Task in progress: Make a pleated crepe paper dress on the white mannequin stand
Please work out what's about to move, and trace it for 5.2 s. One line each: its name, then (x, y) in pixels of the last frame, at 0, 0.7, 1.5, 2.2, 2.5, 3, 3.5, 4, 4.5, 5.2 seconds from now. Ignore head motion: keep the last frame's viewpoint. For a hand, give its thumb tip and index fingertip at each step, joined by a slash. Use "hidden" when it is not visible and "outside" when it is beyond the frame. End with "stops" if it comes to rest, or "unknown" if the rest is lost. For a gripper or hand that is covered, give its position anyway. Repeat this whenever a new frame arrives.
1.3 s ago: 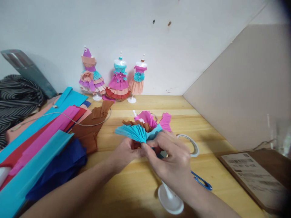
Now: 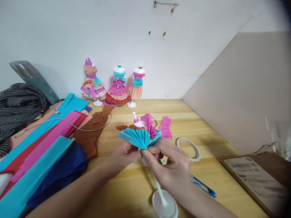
turquoise pleated crepe paper: (140, 139) (138, 136) (140, 141) (136, 143) (136, 143) (149, 143) (172, 135) (153, 138) (140, 140) (142, 139)
white mannequin stand with brown and pink pleats: (145, 157) (144, 157) (144, 160) (144, 159) (144, 160) (145, 159) (142, 154) (139, 154) (140, 155) (141, 156)
left hand: (146, 151)/(151, 150) (140, 146)/(145, 156) (146, 152)/(145, 162) (145, 156)/(143, 170) (146, 153)/(144, 165) (145, 156)/(148, 156) (146, 154)/(143, 148) (149, 160)/(141, 145) unknown
right hand: (146, 148)/(153, 162) (144, 146)/(149, 159) (144, 151)/(151, 169) (144, 152)/(150, 169) (144, 152)/(150, 169) (150, 150)/(157, 160) (176, 131)/(181, 145) (153, 146)/(160, 157) (143, 149)/(150, 164) (144, 148)/(152, 162)

